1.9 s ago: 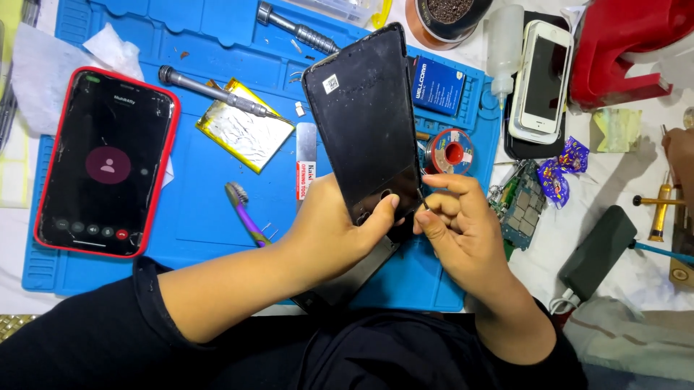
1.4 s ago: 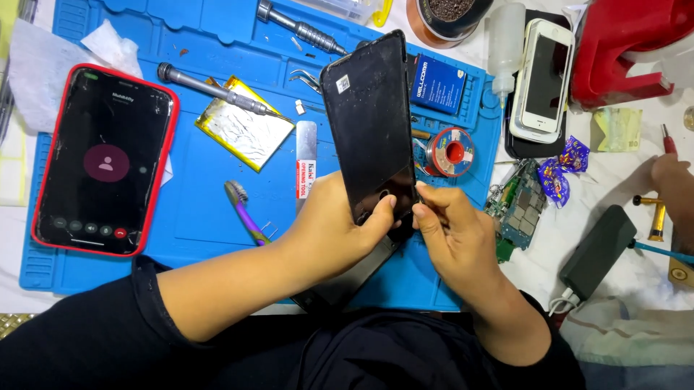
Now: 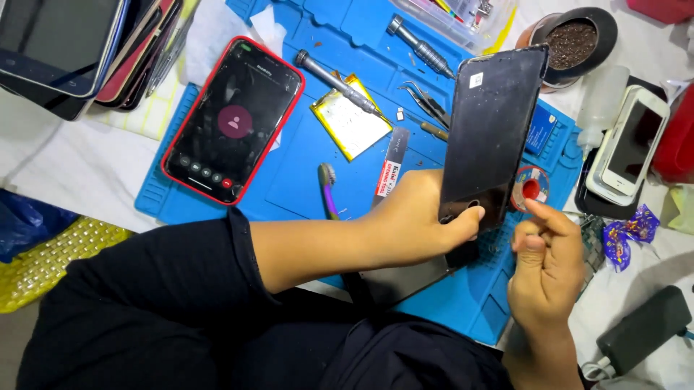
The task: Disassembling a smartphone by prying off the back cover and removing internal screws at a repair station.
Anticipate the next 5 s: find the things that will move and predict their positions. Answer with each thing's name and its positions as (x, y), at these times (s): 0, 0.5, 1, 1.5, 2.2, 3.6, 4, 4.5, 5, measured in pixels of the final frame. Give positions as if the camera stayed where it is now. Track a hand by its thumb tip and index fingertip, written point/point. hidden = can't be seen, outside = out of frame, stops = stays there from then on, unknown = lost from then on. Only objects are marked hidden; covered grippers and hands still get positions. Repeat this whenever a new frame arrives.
black phone back cover: (490, 141) (505, 161) (552, 196) (550, 189) (489, 270) (437, 134) (436, 128) stops
slim silver precision screwdriver: hidden hidden (561, 256) (563, 253) (508, 313) (499, 236) (491, 259) (491, 258) (492, 253)
left hand: (476, 213)/(468, 222) (479, 229)/(463, 225) (270, 244)/(264, 193) (199, 235)/(205, 187) (397, 377)/(410, 203) (445, 172)/(467, 175) (444, 171)/(458, 189) (455, 185)/(462, 194) (467, 178)/(472, 221)
right hand: (534, 231)/(531, 203) (533, 235)/(512, 235) (530, 237)/(544, 209) (532, 233)/(544, 207) (479, 306)/(472, 286) (510, 233)/(481, 195) (497, 237)/(467, 199) (494, 233)/(477, 192) (492, 234)/(477, 200)

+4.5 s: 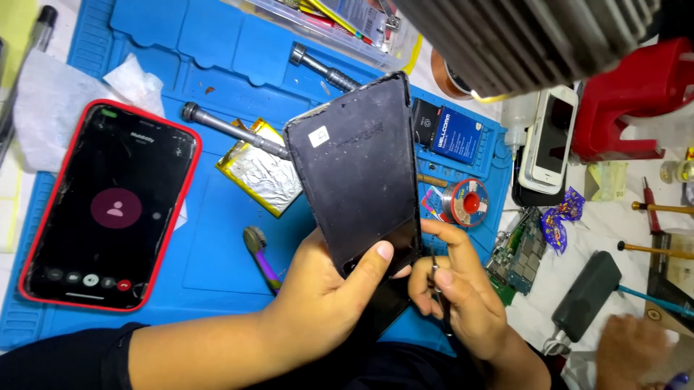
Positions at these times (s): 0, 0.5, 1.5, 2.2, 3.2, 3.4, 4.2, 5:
black phone back cover: (358, 177) (356, 176) (359, 181) (379, 197) (398, 212) (383, 197) (382, 192) (405, 216)
slim silver precision screwdriver: (441, 299) (442, 291) (440, 281) (435, 272) stops
left hand: (389, 242)/(398, 247) (398, 238)/(413, 281) (388, 246)/(403, 241) (391, 260)/(391, 275) (397, 270)/(417, 242) (390, 258)/(409, 247) (390, 252)/(408, 241) (397, 265)/(415, 248)
right hand: (440, 272)/(415, 225) (438, 270)/(417, 233) (440, 261)/(419, 232) (442, 265)/(425, 243) (442, 265)/(425, 247) (440, 265)/(422, 235) (443, 261)/(422, 234) (448, 262)/(428, 244)

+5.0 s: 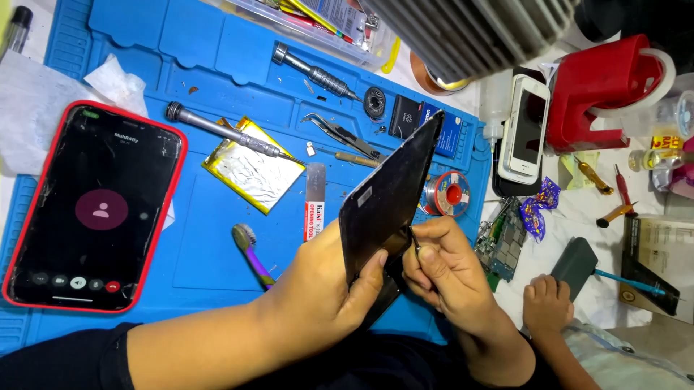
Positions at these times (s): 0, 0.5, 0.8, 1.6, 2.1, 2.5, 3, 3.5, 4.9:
black phone back cover: (386, 208) (364, 184) (378, 200) (367, 183) (377, 188) (366, 188) (379, 203) (369, 198) (368, 191)
left hand: (379, 255)/(396, 238) (372, 243)/(386, 231) (379, 251)/(398, 217) (372, 243)/(386, 234) (371, 249)/(385, 240) (368, 248)/(388, 230) (376, 259)/(387, 250) (374, 255)/(396, 226) (372, 251)/(391, 223)
right hand: (430, 251)/(410, 235) (425, 252)/(407, 229) (430, 253)/(410, 237) (424, 254)/(407, 235) (425, 251)/(409, 240) (416, 252)/(405, 216) (419, 252)/(407, 228) stops

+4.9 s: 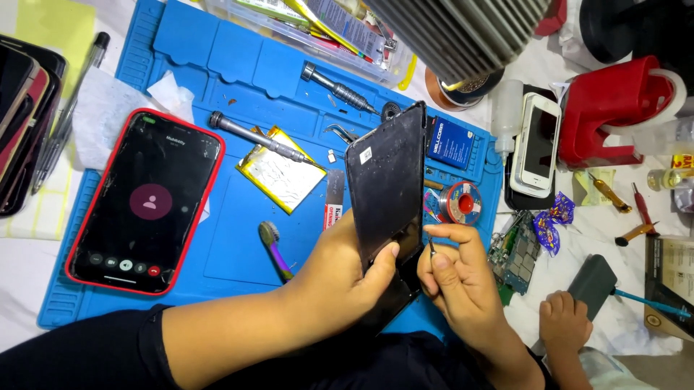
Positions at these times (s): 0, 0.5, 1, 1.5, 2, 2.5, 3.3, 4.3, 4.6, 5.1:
black phone back cover: (388, 190) (401, 204) (396, 206) (382, 189) (385, 191) (384, 193) (392, 200) (396, 256) (382, 264) (373, 266)
slim silver precision screwdriver: (435, 258) (429, 254) (448, 267) (440, 249) (437, 256) (435, 258) (426, 262) (520, 262) (489, 238) (454, 228)
left hand: (391, 244)/(409, 220) (394, 254)/(413, 235) (389, 257)/(409, 240) (391, 239)/(404, 226) (391, 243)/(411, 221) (386, 244)/(407, 236) (387, 233)/(393, 248) (394, 264)/(388, 153) (384, 247)/(394, 196) (384, 248)/(389, 238)
right hand: (437, 256)/(425, 230) (431, 252)/(422, 228) (452, 242)/(445, 224) (444, 246)/(437, 217) (438, 256)/(437, 226) (431, 265)/(441, 250) (426, 260)/(435, 245) (482, 253)/(465, 248) (461, 233)/(468, 234) (418, 240)/(441, 230)

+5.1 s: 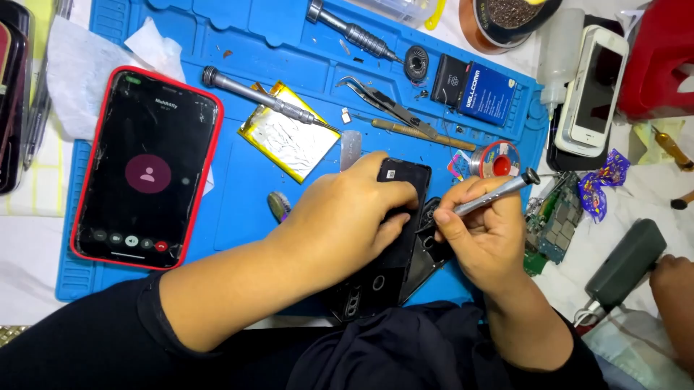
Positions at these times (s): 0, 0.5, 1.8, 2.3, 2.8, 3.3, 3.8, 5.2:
slim silver precision screwdriver: (486, 198) (478, 196) (462, 205) (462, 209) (466, 201) (465, 205) stops
left hand: (403, 220)/(409, 209) (403, 215)/(411, 207) (390, 213)/(400, 206) (392, 212)/(399, 206) (391, 211)/(403, 201) (393, 210)/(396, 205) (392, 209)/(399, 205) (392, 206)/(391, 206)
right hand: (442, 212)/(470, 200) (435, 214)/(471, 185) (424, 218)/(445, 212) (419, 226)/(442, 220) (426, 217)/(445, 212) (424, 219)/(445, 215) (422, 226)/(438, 221) (424, 218)/(441, 214)

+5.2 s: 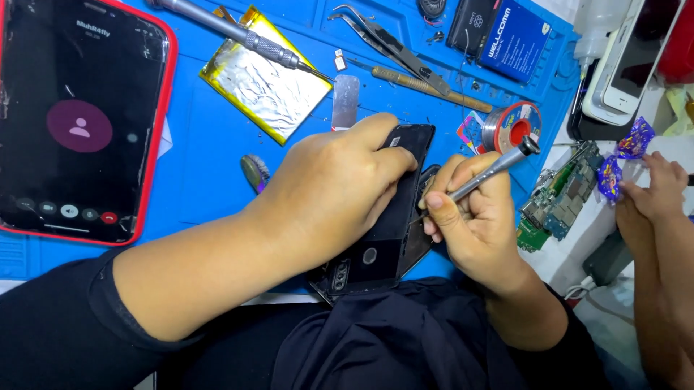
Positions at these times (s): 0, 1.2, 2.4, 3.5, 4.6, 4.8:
black phone back cover: (387, 211) (385, 212) (382, 216) (393, 211) (389, 134) (390, 132)
slim silver precision screwdriver: (479, 179) (473, 181) (462, 192) (484, 175) (475, 241) (486, 232)
left hand: (397, 176)/(396, 176) (402, 179)/(386, 185) (391, 186)/(379, 189) (407, 181)/(398, 182) (380, 86)/(393, 86) (364, 78)/(394, 93)
right hand: (434, 192)/(454, 188) (428, 196)/(448, 192) (417, 214)/(435, 206) (440, 196)/(457, 188) (450, 215)/(463, 220) (459, 195)/(474, 190)

